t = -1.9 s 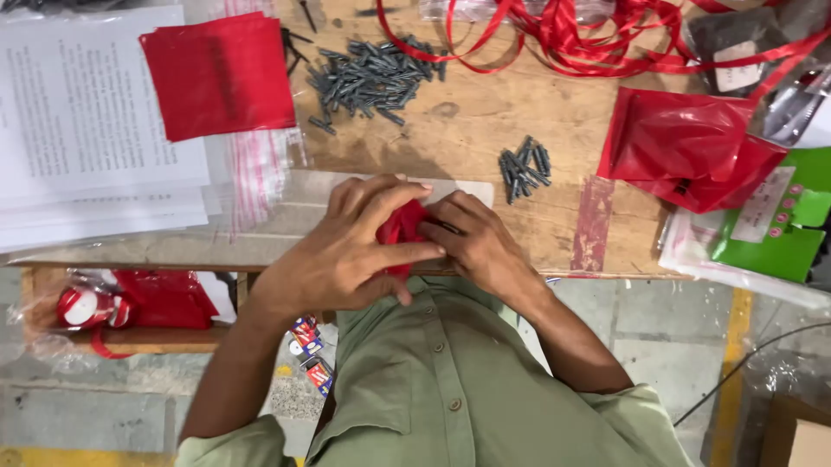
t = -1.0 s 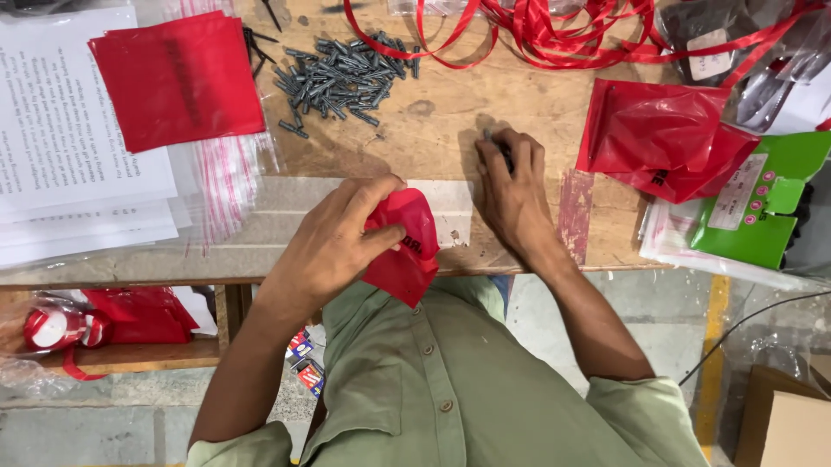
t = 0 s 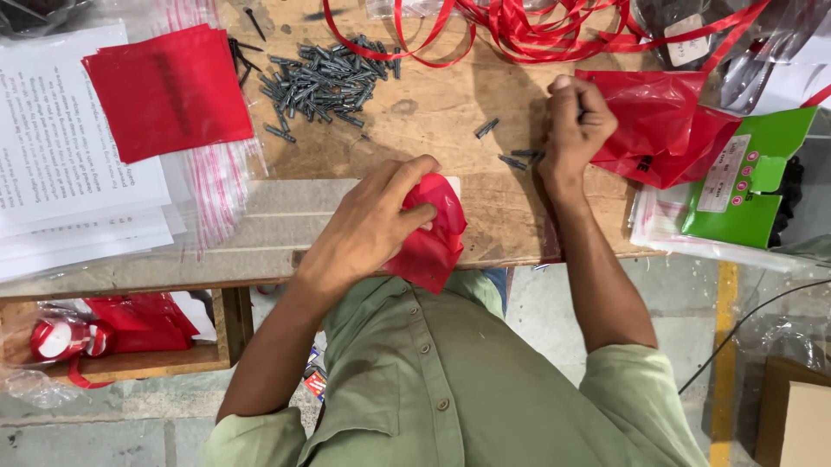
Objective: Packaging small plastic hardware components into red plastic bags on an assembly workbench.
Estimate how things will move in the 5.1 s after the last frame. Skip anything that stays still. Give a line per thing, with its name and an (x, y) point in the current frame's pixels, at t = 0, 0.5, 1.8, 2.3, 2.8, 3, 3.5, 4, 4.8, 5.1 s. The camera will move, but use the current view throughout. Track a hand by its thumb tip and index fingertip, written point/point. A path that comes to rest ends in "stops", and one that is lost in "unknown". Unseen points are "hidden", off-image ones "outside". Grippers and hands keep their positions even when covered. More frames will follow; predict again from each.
red plastic bag: (432, 233) (447, 230) (448, 208) (445, 212) stops
bunch of grey wall plugs: (576, 114) (549, 135) hidden hidden hidden hidden hidden hidden hidden hidden
left hand: (427, 224)/(431, 202) (447, 216)/(450, 172) (438, 207)/(446, 194) (433, 207)/(439, 195) (431, 215)/(441, 197) (430, 215)/(440, 200) (425, 215)/(440, 199) (414, 220)/(438, 196) (428, 212)/(441, 196) (430, 211)/(441, 197)
right hand: (560, 81)/(551, 90) (569, 101)/(558, 103) (522, 143)/(479, 152) (540, 177)/(530, 136) (534, 162)/(539, 151) (519, 166)/(519, 151) (507, 170)/(515, 158) (505, 134)/(500, 118) (499, 144)/(505, 136) (502, 161)/(508, 140)

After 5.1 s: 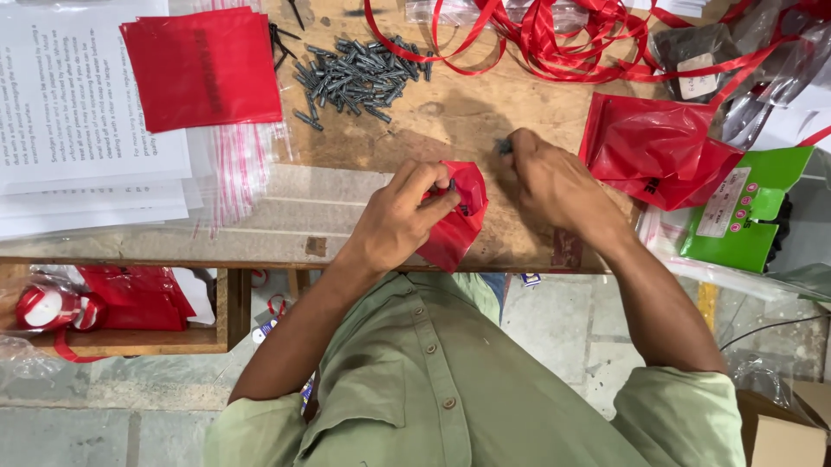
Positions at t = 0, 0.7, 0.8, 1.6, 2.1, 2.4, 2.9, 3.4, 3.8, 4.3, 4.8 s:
red plastic bag: (457, 217) (451, 238) (453, 235) (482, 180) (485, 183) (480, 188) (503, 176) (506, 169) (630, 132) (630, 137) (624, 136)
left hand: (445, 210)/(457, 197) (466, 204)/(476, 194) (466, 203)/(480, 194) (449, 213)/(455, 207) (448, 211)/(454, 194) (448, 213)/(446, 191) (464, 220)/(472, 207) (468, 236)/(448, 184) (462, 237)/(444, 181) (453, 237)/(441, 188) (437, 234)/(433, 216)
right hand: (514, 171)/(522, 153) (476, 201)/(462, 188) (477, 204)/(460, 190) (511, 234)/(498, 212) (494, 228)/(498, 207) (489, 232)/(496, 212) (522, 208)/(534, 193) (521, 212)/(533, 194) (623, 151)/(642, 161) (596, 106)/(604, 95) (379, 133)/(371, 103)

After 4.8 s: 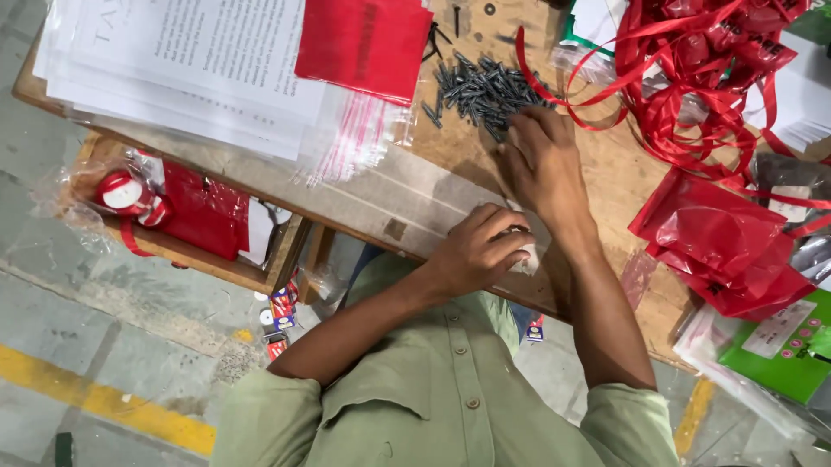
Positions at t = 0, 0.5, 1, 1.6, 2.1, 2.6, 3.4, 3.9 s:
bunch of grey wall plugs: hidden (509, 161) (541, 198) (538, 215) (534, 222) (531, 226) (530, 229) (538, 224)
left hand: (524, 259)/(530, 241) (519, 248)/(525, 240) (525, 216)/(541, 185) (525, 228)/(539, 199) (532, 247)/(534, 208) (529, 250)/(533, 210) (526, 255)/(540, 198) (530, 253)/(538, 198)
right hand: (505, 148)/(512, 119) (506, 186)/(499, 162) (547, 225)/(558, 187) (565, 249)/(579, 218) (533, 248)/(550, 217) (531, 248)/(543, 230) (529, 254)/(535, 235) (552, 187)/(541, 159)

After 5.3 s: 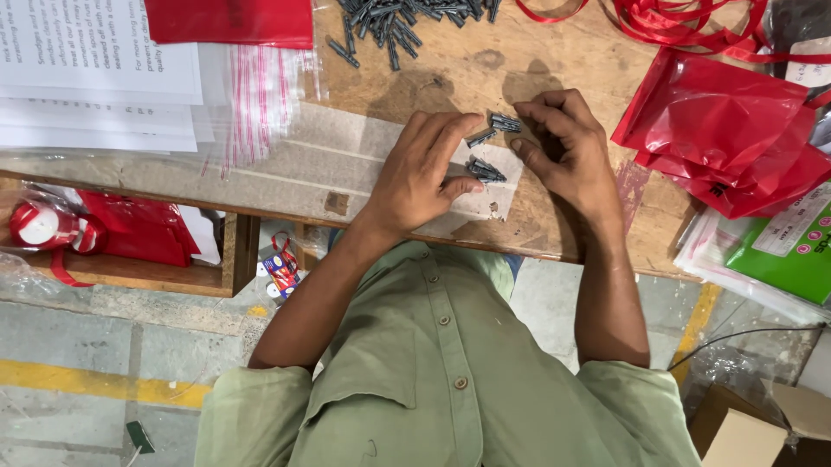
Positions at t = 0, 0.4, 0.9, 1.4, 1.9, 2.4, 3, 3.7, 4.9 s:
left hand: (483, 193)/(479, 119) (485, 195)/(483, 119) (483, 189)/(489, 138) (486, 193)/(486, 170) (485, 191)/(491, 139) (481, 180)/(484, 119) (486, 186)/(489, 126) (490, 189)/(490, 121) (480, 193)/(487, 118)
right hand: (512, 148)/(519, 109) (516, 146)/(518, 111) (523, 136)/(528, 109) (508, 204)/(509, 184) (503, 200)/(518, 160) (503, 191)/(572, 115) (506, 192)/(581, 116) (505, 193)/(581, 117) (501, 197)/(574, 113)

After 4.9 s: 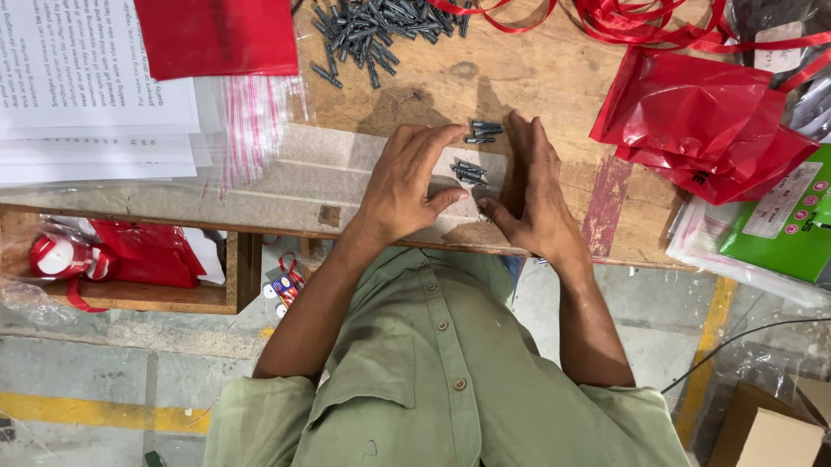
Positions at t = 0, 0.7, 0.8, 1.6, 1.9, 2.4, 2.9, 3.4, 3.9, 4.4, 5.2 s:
bunch of grey wall plugs: (473, 158) (473, 158) (473, 158) (527, 151) (542, 150) stops
small bunch of grey wall plugs: hidden hidden hidden hidden hidden (391, 84) (410, 127) (401, 144) hidden hidden (529, 170)
left hand: (462, 199)/(461, 128) (465, 201)/(460, 123) (463, 198)/(457, 122) (322, 109)/(314, 81) (318, 105)/(316, 80) (316, 123)/(324, 105) (377, 162)/(379, 137) (390, 166)/(384, 137) (368, 145)/(361, 124) (378, 142)/(376, 122) (346, 99)/(332, 71)
right hand: (485, 203)/(542, 117) (479, 205)/(529, 112) (476, 201)/(520, 109) (473, 168)/(476, 131) (377, 105)/(391, 61) (385, 101)/(388, 84) (422, 156)/(412, 103) (423, 158)/(411, 134) (416, 176)/(376, 144) (501, 198)/(497, 177) (359, 92)/(340, 55)

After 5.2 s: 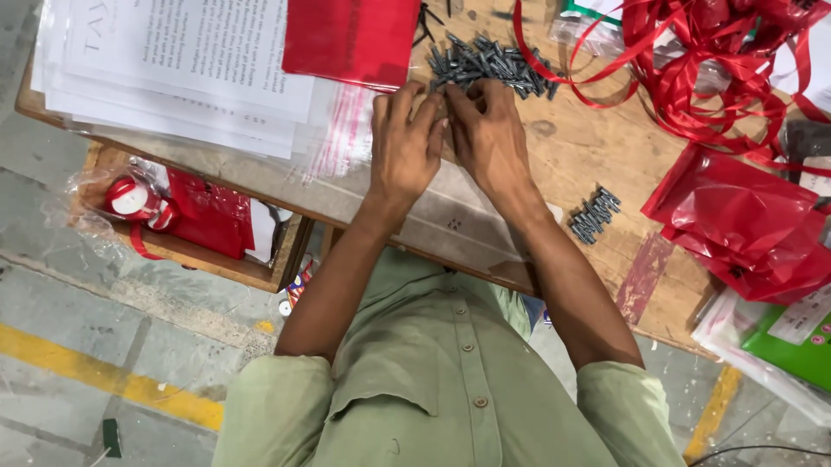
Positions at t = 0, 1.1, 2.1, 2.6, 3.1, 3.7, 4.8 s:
few grey wall plugs: hidden (513, 140) (495, 182) (531, 211) (564, 238) stops
left hand: (439, 121)/(435, 96) (418, 150)/(414, 132) (486, 191)/(485, 151) (480, 191)/(488, 155) stops
right hand: (454, 118)/(449, 84) (516, 160)/(525, 137) (497, 205)/(499, 177) (561, 262)/(561, 238) (565, 255)/(598, 233) (558, 251)/(615, 226) (557, 248)/(618, 222)

